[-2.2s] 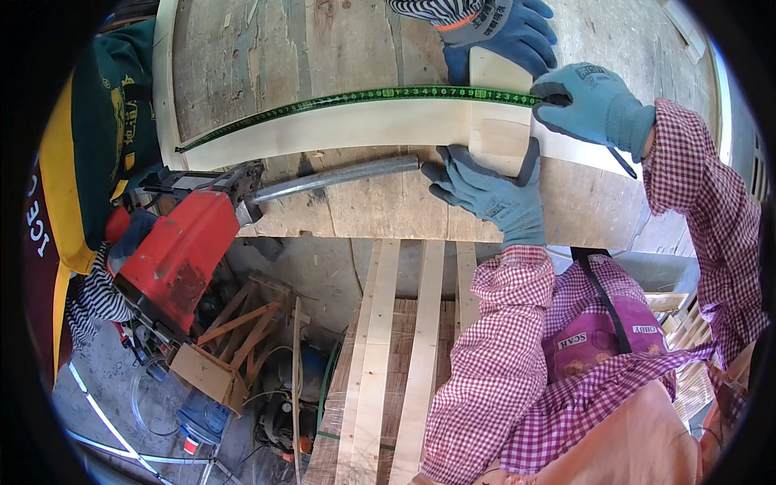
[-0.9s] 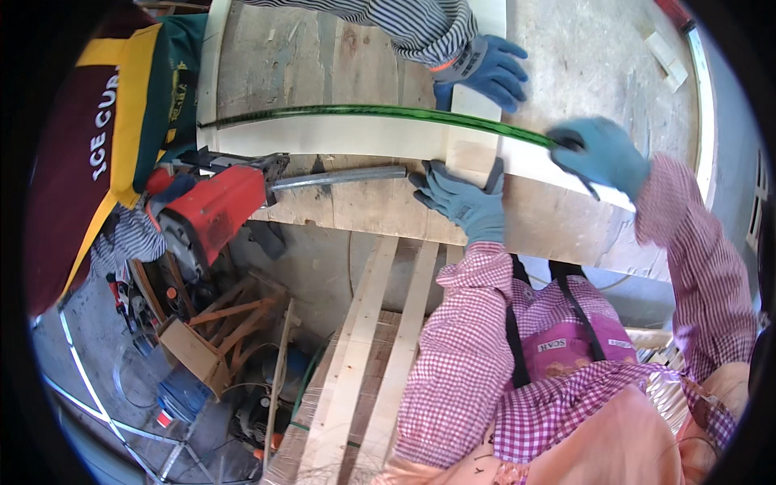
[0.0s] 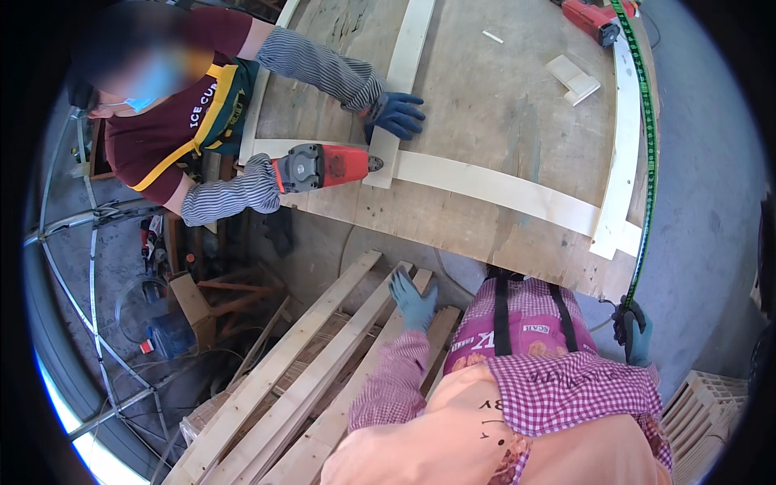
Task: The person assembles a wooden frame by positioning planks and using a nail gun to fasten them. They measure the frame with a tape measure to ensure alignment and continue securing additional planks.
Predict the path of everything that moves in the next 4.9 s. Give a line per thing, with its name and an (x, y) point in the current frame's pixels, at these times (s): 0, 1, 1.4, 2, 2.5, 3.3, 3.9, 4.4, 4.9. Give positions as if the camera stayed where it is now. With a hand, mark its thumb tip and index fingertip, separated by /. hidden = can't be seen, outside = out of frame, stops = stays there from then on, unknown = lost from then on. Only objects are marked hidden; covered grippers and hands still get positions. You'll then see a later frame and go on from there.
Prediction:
green tape measure with black case: (628, 321) (673, 376) (706, 315) (730, 163) hidden hidden hidden hidden hidden
left hand: (435, 288)/(396, 270) (580, 299)/(562, 276) (650, 262)/(640, 239) (724, 137)/(719, 129) (696, 45)/(696, 49) unknown
right hand: (626, 317)/(621, 305) (675, 373)/(674, 363) (708, 310)/(705, 299) (729, 180)/(722, 165) unknown

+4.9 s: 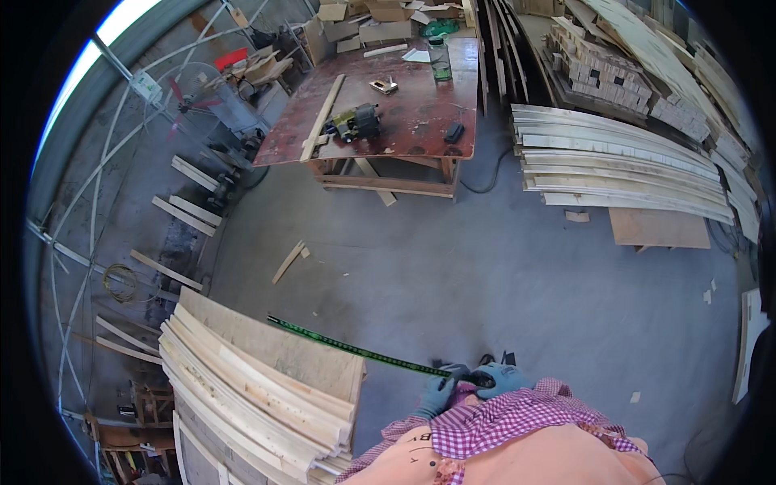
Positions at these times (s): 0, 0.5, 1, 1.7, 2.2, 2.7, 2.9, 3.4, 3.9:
green tape measure with black case: (480, 380) (497, 197) (481, 129) (492, 104) (492, 105) (494, 133) (497, 148) (536, 219) (514, 327)
left hand: (458, 379)/(453, 379) (477, 193)/(480, 191) (477, 161)/(459, 162) (471, 153)/(450, 160) (472, 146)/(453, 154) (466, 132)/(470, 142) (473, 147)/(484, 152) (548, 258)/(528, 253) (557, 371)/(534, 366)
right hand: (482, 394)/(479, 373) (494, 207)/(490, 199) (481, 130)/(472, 133) (493, 100)/(486, 109) (493, 102)/(486, 111) (498, 129)/(487, 140) (507, 146)/(494, 159) (548, 204)/(535, 229) (527, 312)/(519, 332)

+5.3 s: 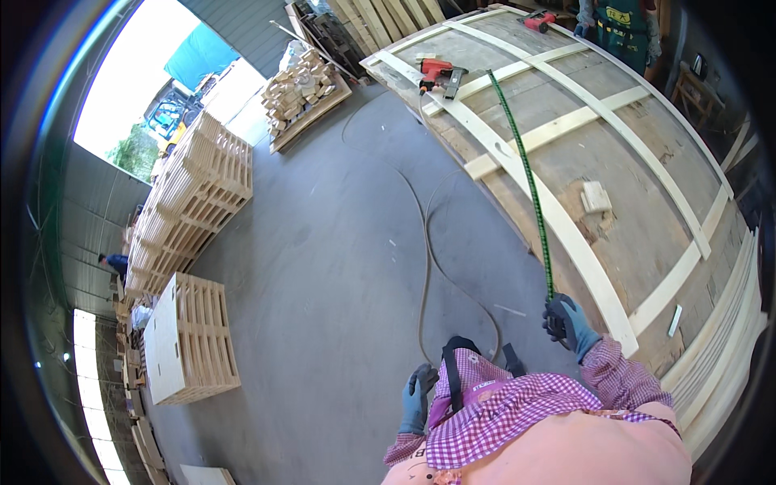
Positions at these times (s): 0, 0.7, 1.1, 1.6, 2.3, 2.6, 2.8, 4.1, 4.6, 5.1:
green tape measure with black case: (557, 320) (524, 182) (516, 135) (442, 63) (499, 50) (527, 48) (551, 58) (543, 57) (548, 57) (576, 83)
left hand: (423, 372)/(428, 367) (386, 136)/(392, 136) (388, 101)/(393, 104) (445, 57)/(453, 64) (452, 44)/(459, 48) (478, 48)/(484, 49) (491, 59)/(495, 49) (509, 46)/(511, 41) (506, 43)/(506, 42) (504, 42)/(506, 36)
right hand: (555, 303)/(549, 305) (522, 169)/(524, 173) (513, 128)/(516, 130) (444, 57)/(446, 59) (494, 50)/(498, 55) (521, 47)/(525, 53) (547, 57)/(549, 61) (540, 57)/(543, 59) (543, 56)/(548, 60) (572, 83)/(574, 84)

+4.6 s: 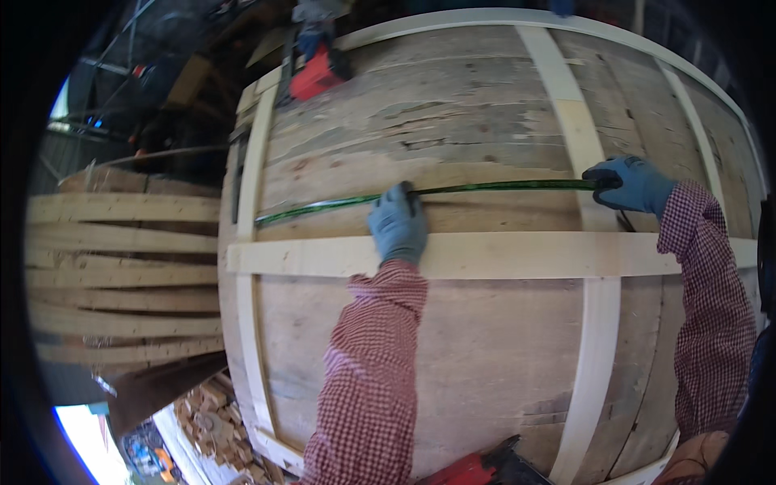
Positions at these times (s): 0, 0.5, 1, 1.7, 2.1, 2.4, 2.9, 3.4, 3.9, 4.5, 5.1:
green tape measure with black case: (603, 183) (646, 183) (661, 178) (645, 170) (643, 169) (643, 168) (646, 169) (684, 322) outside outside hidden
red nail gun with orange hose fitting: (483, 469) (483, 469) (483, 469) (483, 469) (483, 469) (483, 469) (483, 469) (483, 469) (483, 469) (458, 484) (631, 437)
pale wooden cross plank: (601, 285) (601, 285) (601, 285) (601, 285) (601, 285) (596, 297) (577, 297) (553, 322) (570, 374) stops
left hand: (416, 195)/(407, 188) (411, 200)/(395, 172) (429, 189)/(414, 165) (410, 197)/(404, 180) (530, 314)/(543, 288) (600, 434)/(617, 406) (585, 418)/(581, 416) (565, 418)/(580, 396) outside (447, 482)/(447, 480) (639, 437)/(635, 432)
right hand: (600, 198)/(594, 181) (642, 194)/(637, 185) (665, 182)/(662, 172) (641, 176)/(639, 162) (640, 177)/(638, 162) (640, 176)/(637, 161) (643, 174)/(641, 156) (671, 196)/(675, 189) outside/(644, 481) outside unknown

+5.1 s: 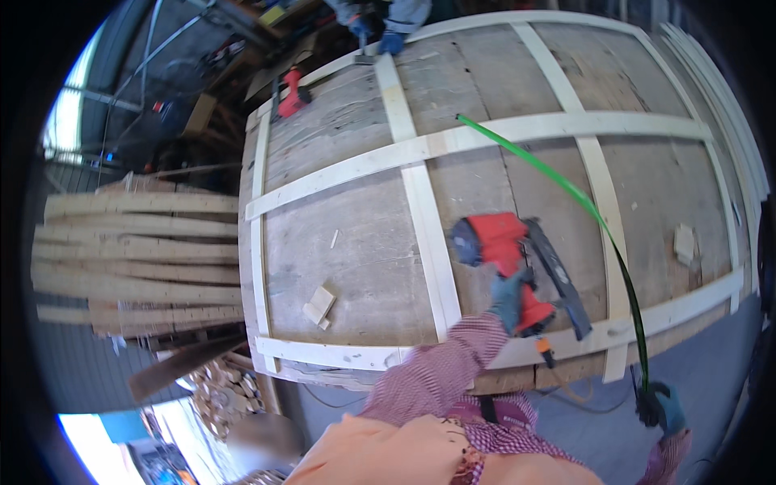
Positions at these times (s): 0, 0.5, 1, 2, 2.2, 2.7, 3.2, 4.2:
green tape measure with black case: (651, 404) (683, 334) (623, 259) (499, 107) (500, 100) (474, 90) (468, 90) (467, 88)
red nail gun with orange hose fitting: (512, 264) (553, 268) stops
pale wooden cross plank: (418, 188) (418, 188) (393, 189) (397, 179) stops
left hand: (528, 270)/(526, 269) (504, 286)/(478, 255) (438, 319)/(410, 290) (390, 220)/(371, 206) (390, 218)/(372, 203) (388, 223)/(372, 207) (356, 204)/(344, 198) (356, 201)/(344, 197)
right hand: (649, 394)/(643, 398) (681, 326)/(676, 326) (616, 255)/(610, 255) (498, 108)/(498, 105) (498, 102)/(497, 99) (474, 94)/(472, 87) (467, 96)/(466, 88) (464, 92)/(464, 84)

